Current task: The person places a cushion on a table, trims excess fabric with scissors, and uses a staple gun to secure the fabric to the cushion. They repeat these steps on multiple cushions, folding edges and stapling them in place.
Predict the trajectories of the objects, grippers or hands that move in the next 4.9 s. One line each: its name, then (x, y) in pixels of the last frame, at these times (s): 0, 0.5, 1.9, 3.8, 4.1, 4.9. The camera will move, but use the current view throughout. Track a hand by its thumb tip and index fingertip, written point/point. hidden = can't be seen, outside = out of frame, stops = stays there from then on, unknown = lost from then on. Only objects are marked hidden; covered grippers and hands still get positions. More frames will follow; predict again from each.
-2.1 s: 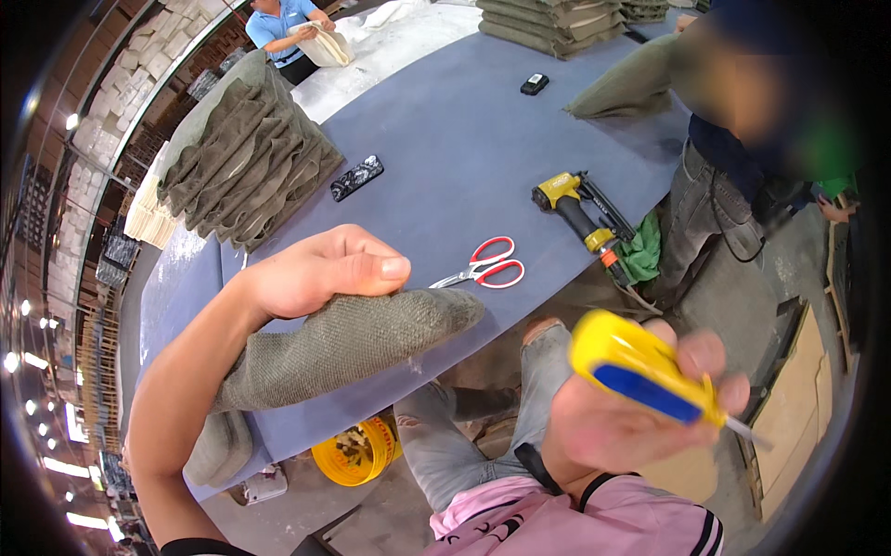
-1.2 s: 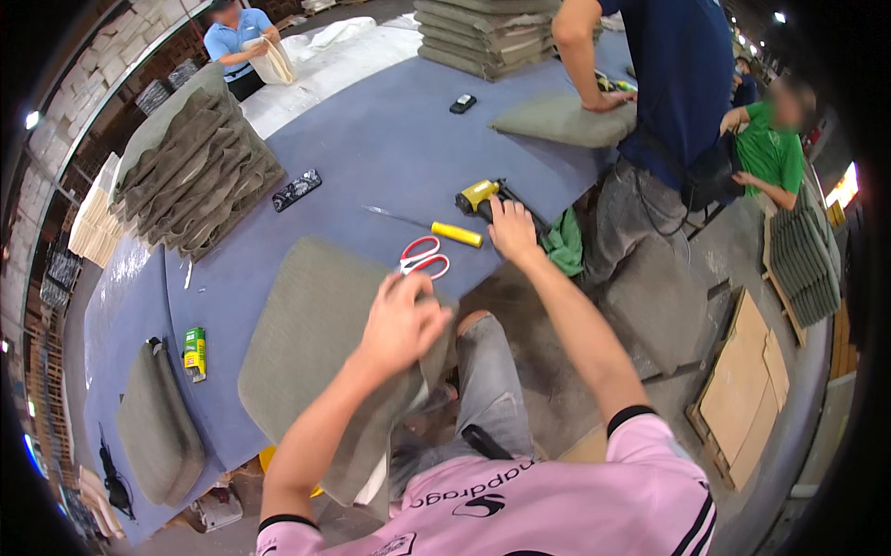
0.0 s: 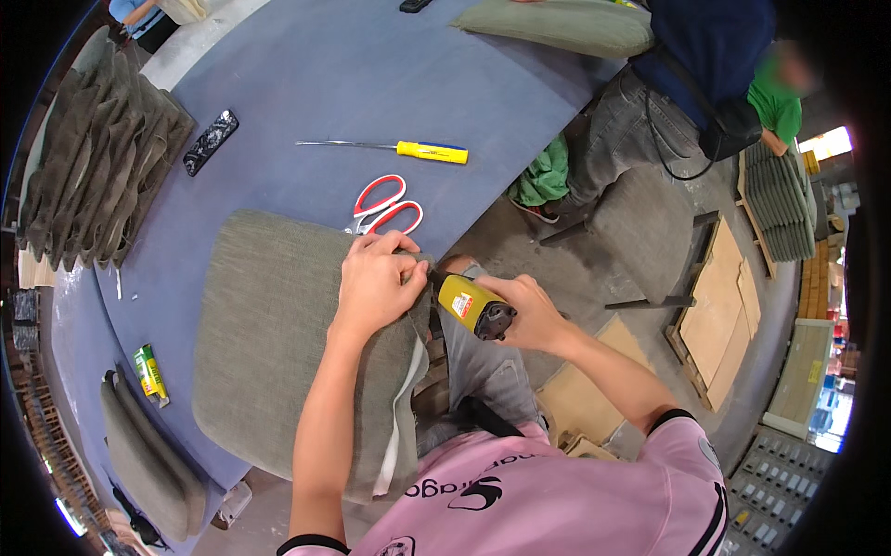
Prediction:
grey-green fabric-covered cushion: (303, 347) (300, 367) (301, 356) stops
yellow and black staple gun: (473, 304) (463, 264) (437, 113) stops
left hand: (421, 268)/(403, 280) (385, 245)/(384, 241) unknown
right hand: (483, 329)/(474, 292) (466, 293)/(466, 266) (409, 168)/(410, 135) (416, 163)/(415, 130) stops

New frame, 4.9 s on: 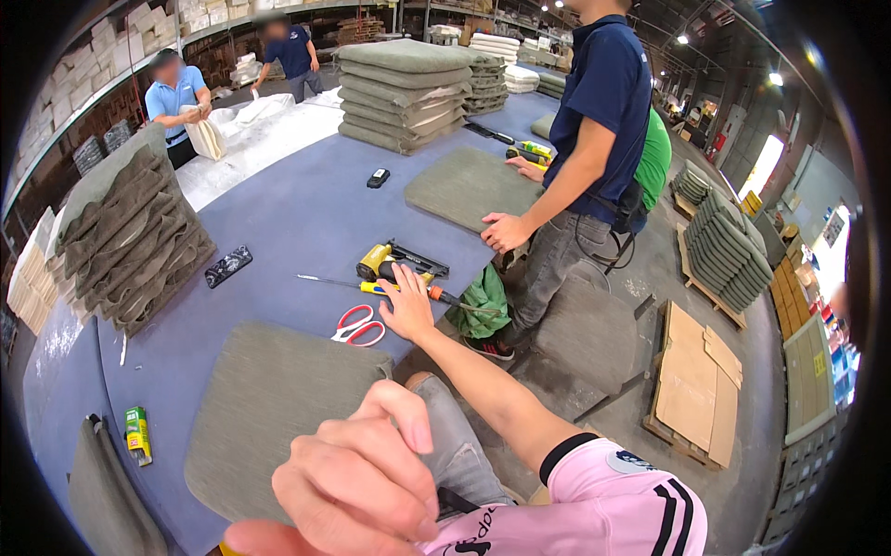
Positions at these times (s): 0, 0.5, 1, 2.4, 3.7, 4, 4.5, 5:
grey-green fabric-covered cushion: (278, 414) (278, 414) (278, 414) (278, 414) (191, 343) (220, 339) (255, 348) (266, 397)
red and white scissors: (355, 328) (355, 328) (355, 328) (355, 328) (346, 298) (370, 303) stops
left hand: outside/(373, 555) outside unknown
right hand: (383, 303)/(381, 280) (383, 306)/(382, 282) (381, 305)/(379, 281) (387, 302)/(386, 283) (355, 299)/(360, 276) (398, 281)/(390, 258) (152, 479)/(55, 358) (173, 500)/(148, 505)

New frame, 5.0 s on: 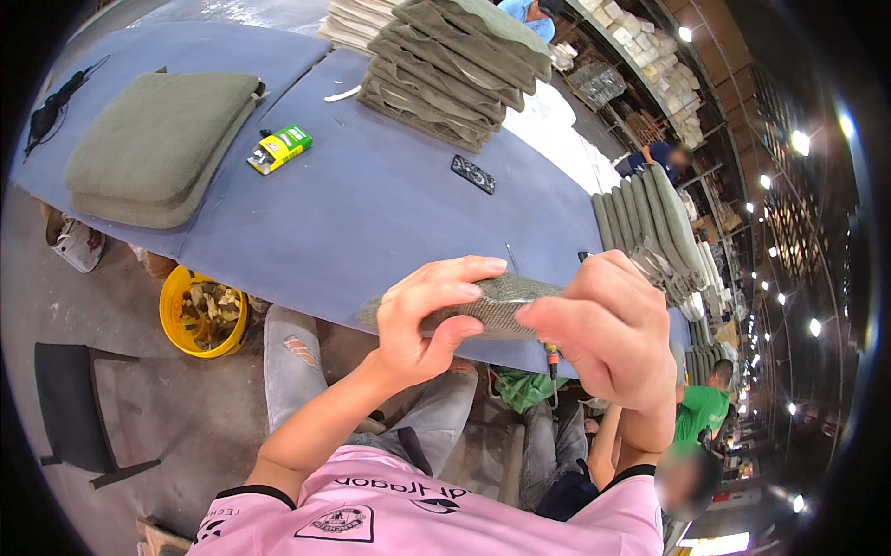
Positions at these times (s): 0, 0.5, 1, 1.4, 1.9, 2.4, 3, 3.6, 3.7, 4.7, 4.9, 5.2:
grey-green fabric-covered cushion: (498, 306) (515, 314) (491, 315) (488, 316) (512, 307) (494, 334) (496, 365) (493, 238) (484, 218) (458, 266) (453, 271) (441, 267)
yellow and blue screwdriver: (545, 311) (545, 311) (545, 311) (545, 311) (545, 311) (545, 311) (545, 311) (545, 311) (545, 311) (545, 311) (526, 288) (558, 286)
left hand: (491, 325)/(476, 295) (495, 326)/(488, 299) (489, 329)/(484, 290) (478, 326)/(480, 291) (508, 315)/(503, 300) (507, 352)/(488, 302) (501, 361)/(468, 315) (689, 261)/(666, 202) (691, 252)/(661, 216) (553, 289)/(558, 277) stops
right hand: (540, 331)/(534, 312) (529, 353)/(543, 313) (524, 300)/(541, 288) (512, 305)/(527, 286) (537, 327)/(567, 304) (537, 309)/(561, 302) (501, 340)/(518, 342) (657, 263)/(615, 279) (662, 257)/(622, 264) (522, 288)/(532, 291) (512, 288)/(521, 289) (557, 264)/(558, 267)

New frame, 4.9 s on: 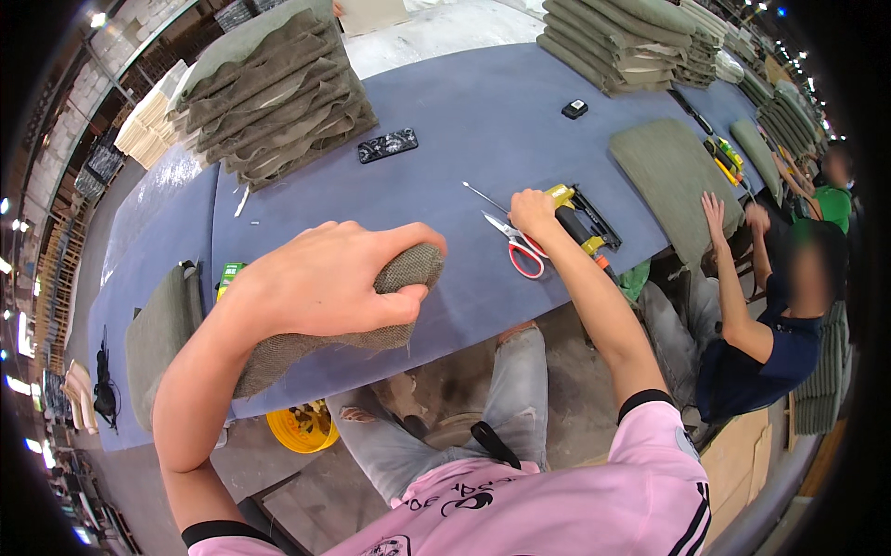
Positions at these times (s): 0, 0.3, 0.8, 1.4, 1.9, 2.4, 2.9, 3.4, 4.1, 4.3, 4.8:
grey-green fabric-covered cushion: (334, 331) (326, 331) (323, 334) (329, 337) (328, 337) (317, 335) (316, 332) (315, 329) (318, 330) (319, 325) (317, 320)
yellow and blue screwdriver: (508, 213) (507, 206) (475, 276) (608, 107) (486, 208) (531, 202) (608, 197) (274, 295) (67, 396) (169, 318) (432, 313)
left hand: (408, 295)/(431, 253) (404, 296)/(423, 252) (409, 293)/(428, 250) (411, 298)/(427, 249) (404, 298)/(422, 251) (403, 294)/(418, 245) (404, 286)/(413, 238) (409, 288)/(397, 264) (420, 288)/(386, 268) (410, 286)/(399, 259) (405, 280)/(404, 249)
right hand: (509, 213)/(519, 205) (512, 164)/(518, 165) (472, 274)/(480, 266) (690, 89)/(622, 81) (665, 141)/(623, 119) (623, 187)/(595, 161) (698, 281)/(680, 194) (442, 270)/(451, 195) (373, 162)/(367, 119) (463, 170)/(471, 110) (565, 326)/(584, 251)

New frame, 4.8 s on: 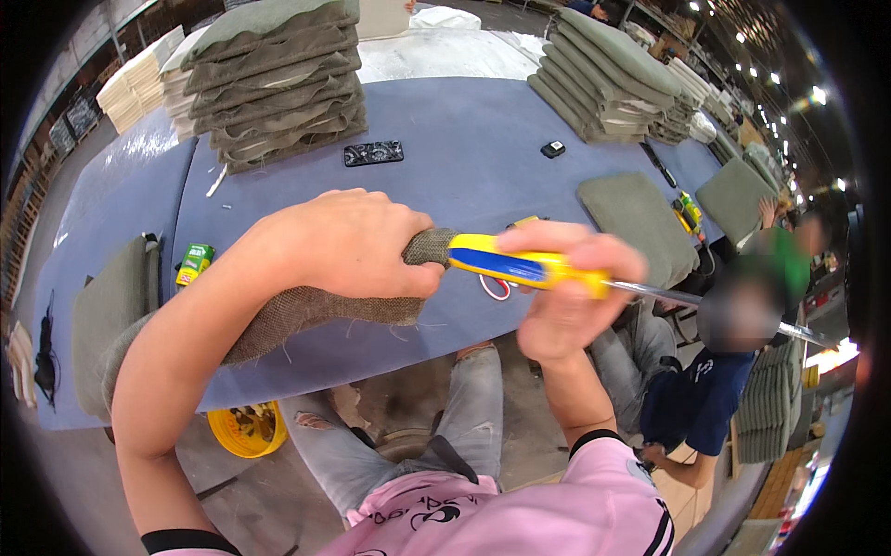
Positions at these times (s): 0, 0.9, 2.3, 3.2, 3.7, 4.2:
grey-green fabric-covered cushion: (317, 306) (327, 291) (303, 283) (308, 306) (370, 394) hidden
yellow and blue screwdriver: (557, 272) (527, 235) hidden (463, 273) stops
yellow and black staple gun: (526, 222) (526, 222) (498, 277) (530, 293) (566, 281) (566, 281)
left hand: (421, 275)/(412, 248) (433, 243)/(450, 193) (412, 207)/(415, 167) (420, 235)/(408, 191) (466, 307)/(468, 299) unknown
right hand: (601, 309)/(609, 257) (522, 228)/(523, 222) (440, 289)/(438, 273) (504, 306)/(512, 263) (523, 309)/(522, 288) (503, 360)/(495, 357)

